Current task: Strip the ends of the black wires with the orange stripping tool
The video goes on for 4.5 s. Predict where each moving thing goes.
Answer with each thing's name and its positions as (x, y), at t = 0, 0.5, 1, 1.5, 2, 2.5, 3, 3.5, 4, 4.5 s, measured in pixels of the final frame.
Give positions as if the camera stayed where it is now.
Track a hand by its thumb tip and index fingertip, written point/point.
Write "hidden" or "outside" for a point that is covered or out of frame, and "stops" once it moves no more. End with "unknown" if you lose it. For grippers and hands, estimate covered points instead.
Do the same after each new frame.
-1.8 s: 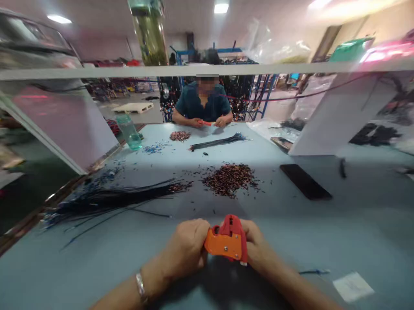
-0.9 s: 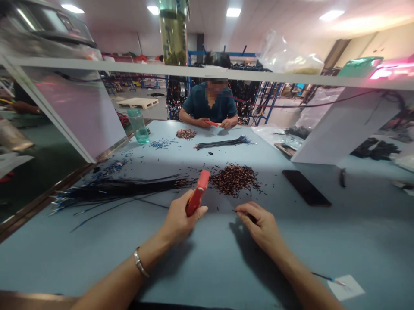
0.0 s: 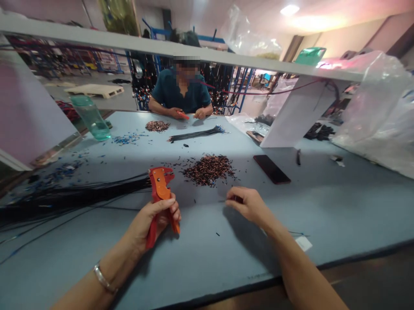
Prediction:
orange and red wire stripper: (162, 193) (161, 194) (155, 192) (135, 186) (132, 186) (137, 187) (165, 198) (171, 205) (173, 206) (183, 218)
single black wire with blue tip: (290, 232) (282, 233) hidden hidden hidden (218, 236) (234, 230) (258, 175) (267, 165) (233, 188)
left hand: (176, 200)/(173, 201) (176, 199)/(172, 199) (169, 197)/(166, 198) (150, 187)/(146, 188) (147, 187)/(144, 188) (151, 189)/(147, 189) (172, 210)/(174, 207) (179, 222)/(180, 217) (180, 223)/(181, 219) (183, 243)/(189, 236)
right hand: (230, 202)/(228, 206) (225, 200)/(224, 204) (210, 193)/(209, 197) (193, 193)/(192, 197) (185, 196)/(185, 199) (176, 189)/(176, 191) (202, 192)/(198, 197) (245, 168)/(241, 169) (237, 184)/(233, 188) (223, 199)/(217, 200)

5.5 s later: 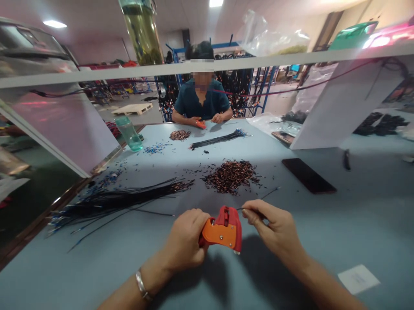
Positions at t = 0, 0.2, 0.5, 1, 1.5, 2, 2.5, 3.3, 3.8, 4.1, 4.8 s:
orange and red wire stripper: (215, 232) (217, 235) (217, 238) (218, 239) (216, 246) (206, 228) (211, 231) (212, 236) (213, 237) stops
single black wire with blue tip: (260, 199) (259, 199) (255, 197) (255, 196) (256, 195) (252, 203) (263, 197) (257, 199) (251, 202) stops
left hand: (208, 240)/(214, 230) (205, 239)/(214, 229) (205, 237)/(213, 230) (207, 235)/(211, 229) (208, 243)/(217, 234) (206, 255)/(228, 231) (206, 262)/(234, 245) (206, 268)/(236, 247) (211, 256)/(221, 250) (214, 260)/(229, 252) (217, 263)/(231, 252)
right hand: (246, 210)/(244, 215) (246, 209)/(246, 217) (243, 212)/(242, 219) (245, 213)/(240, 220) (247, 213)/(241, 220) (245, 217)/(240, 221) (247, 212)/(243, 219) (248, 215)/(245, 226) (250, 222)/(253, 232) stops

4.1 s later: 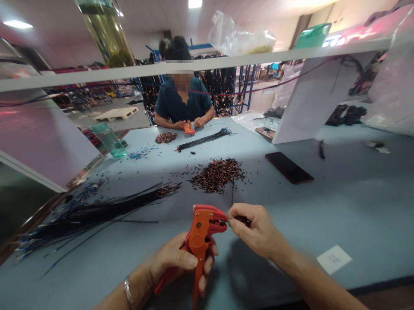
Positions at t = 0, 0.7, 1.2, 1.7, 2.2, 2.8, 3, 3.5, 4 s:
single black wire with blue tip: (232, 201) (232, 202) (232, 202) (231, 201) (231, 201) (230, 201) (229, 201) (225, 201) (220, 204)
left hand: (197, 266)/(215, 254) (201, 268)/(216, 254) (204, 267)/(218, 256) (206, 265)/(218, 254) (206, 265)/(219, 256) (209, 267)/(220, 256) (208, 263)/(220, 250) (212, 264)/(222, 249) (211, 269)/(222, 250)
right hand: (234, 221)/(238, 230) (233, 224)/(238, 232) (235, 225)/(237, 233) (235, 224)/(237, 231) (236, 225)/(238, 231) (235, 226)/(239, 231) (233, 223)/(238, 230) (228, 218)/(229, 227) (220, 226)/(213, 225)

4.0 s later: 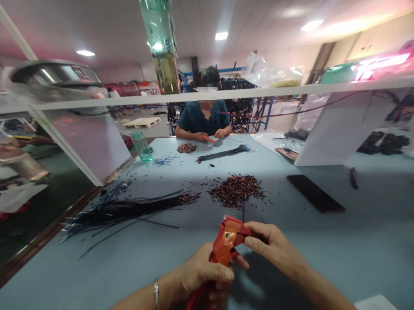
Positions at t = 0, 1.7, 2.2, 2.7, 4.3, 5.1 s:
orange and red wire stripper: (223, 251) hidden hidden hidden (218, 218) (201, 214)
single black wire with blue tip: (243, 217) hidden (234, 225) (235, 218) hidden (244, 218)

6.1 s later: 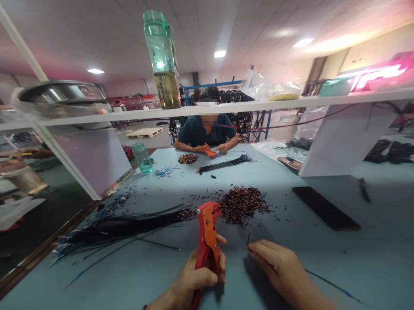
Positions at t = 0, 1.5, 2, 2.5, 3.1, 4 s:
single black wire with blue tip: (308, 272) (271, 251) (269, 250) (264, 252) (266, 244) (284, 257)
left hand: (214, 284)/(223, 244) (217, 287)/(226, 250) (217, 290)/(227, 252) (218, 288)/(226, 250) (216, 281)/(225, 247) (215, 281)/(224, 246)
right hand: (254, 249)/(246, 254) (246, 264)/(247, 278) (247, 268)/(246, 282) (243, 271)/(244, 283) (245, 269)/(243, 282) (243, 269)/(239, 279)

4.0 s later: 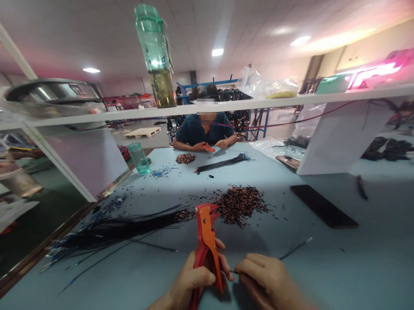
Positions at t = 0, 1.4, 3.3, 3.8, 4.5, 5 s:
orange and red wire stripper: (207, 239) (211, 243) (236, 274) (224, 253) (214, 241) (214, 240)
single black wire with blue tip: (282, 257) (302, 266) hidden (256, 235) (267, 268) (265, 275)
left hand: (213, 284)/(221, 247) (215, 282)/(226, 245) outside/(247, 303) (223, 300)/(237, 273) (216, 278)/(227, 253) (218, 280)/(228, 255)
right hand: (241, 270)/(237, 281) (250, 253)/(249, 264) (258, 252)/(249, 244) (261, 239)/(257, 236) (248, 266)/(252, 278) (242, 266)/(244, 280)

